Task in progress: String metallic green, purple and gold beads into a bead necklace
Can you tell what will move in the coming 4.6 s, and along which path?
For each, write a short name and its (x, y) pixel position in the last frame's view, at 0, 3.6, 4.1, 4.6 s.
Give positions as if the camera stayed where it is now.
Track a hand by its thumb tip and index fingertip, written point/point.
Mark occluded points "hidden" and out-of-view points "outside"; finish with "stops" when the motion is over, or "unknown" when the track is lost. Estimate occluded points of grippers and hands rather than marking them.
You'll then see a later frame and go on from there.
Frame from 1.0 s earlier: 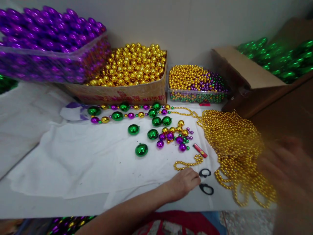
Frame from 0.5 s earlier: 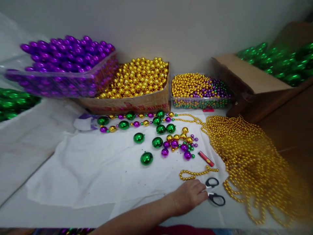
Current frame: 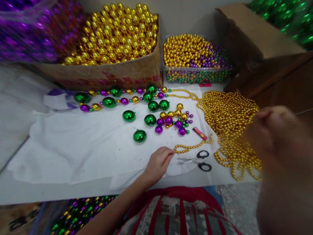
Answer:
short gold bead strand: (192, 147) (218, 151) (200, 150) (200, 150)
black-handled scissors: (197, 161) (197, 161) (185, 162) (180, 163)
left hand: (173, 155)/(175, 156) (207, 140)/(211, 142) (185, 152)/(192, 150) (171, 130)/(175, 129)

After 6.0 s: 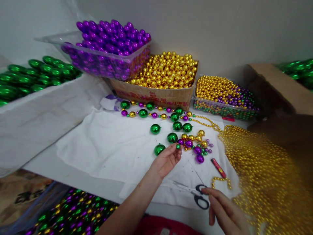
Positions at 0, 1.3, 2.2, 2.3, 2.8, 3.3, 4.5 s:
small green bead: (178, 147) (195, 171) hidden hidden hidden (207, 168) (207, 168)
thin needle with white thread: (198, 176) (192, 163) (198, 163) (199, 164) (202, 163) (235, 171) hidden
left hand: (177, 146)/(178, 145) (195, 165)/(195, 167) (195, 158)/(194, 160) (195, 157)/(195, 159) (198, 160)/(199, 159) (191, 155)/(191, 154) (202, 148)/(204, 148)
right hand: (211, 195)/(201, 191) (200, 178)/(201, 166) (206, 173)/(202, 175) (204, 172)/(199, 171) (209, 168)/(203, 171) (247, 173)/(244, 172) (245, 178)/(243, 176)

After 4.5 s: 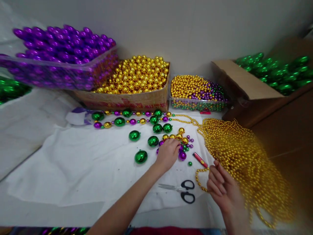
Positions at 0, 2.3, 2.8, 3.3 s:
large gold bead: hidden (155, 149) (159, 154) (164, 140)
left hand: (180, 147)/(183, 146) (154, 151)/(154, 142) (159, 160)/(158, 142) (152, 152)/(156, 148)

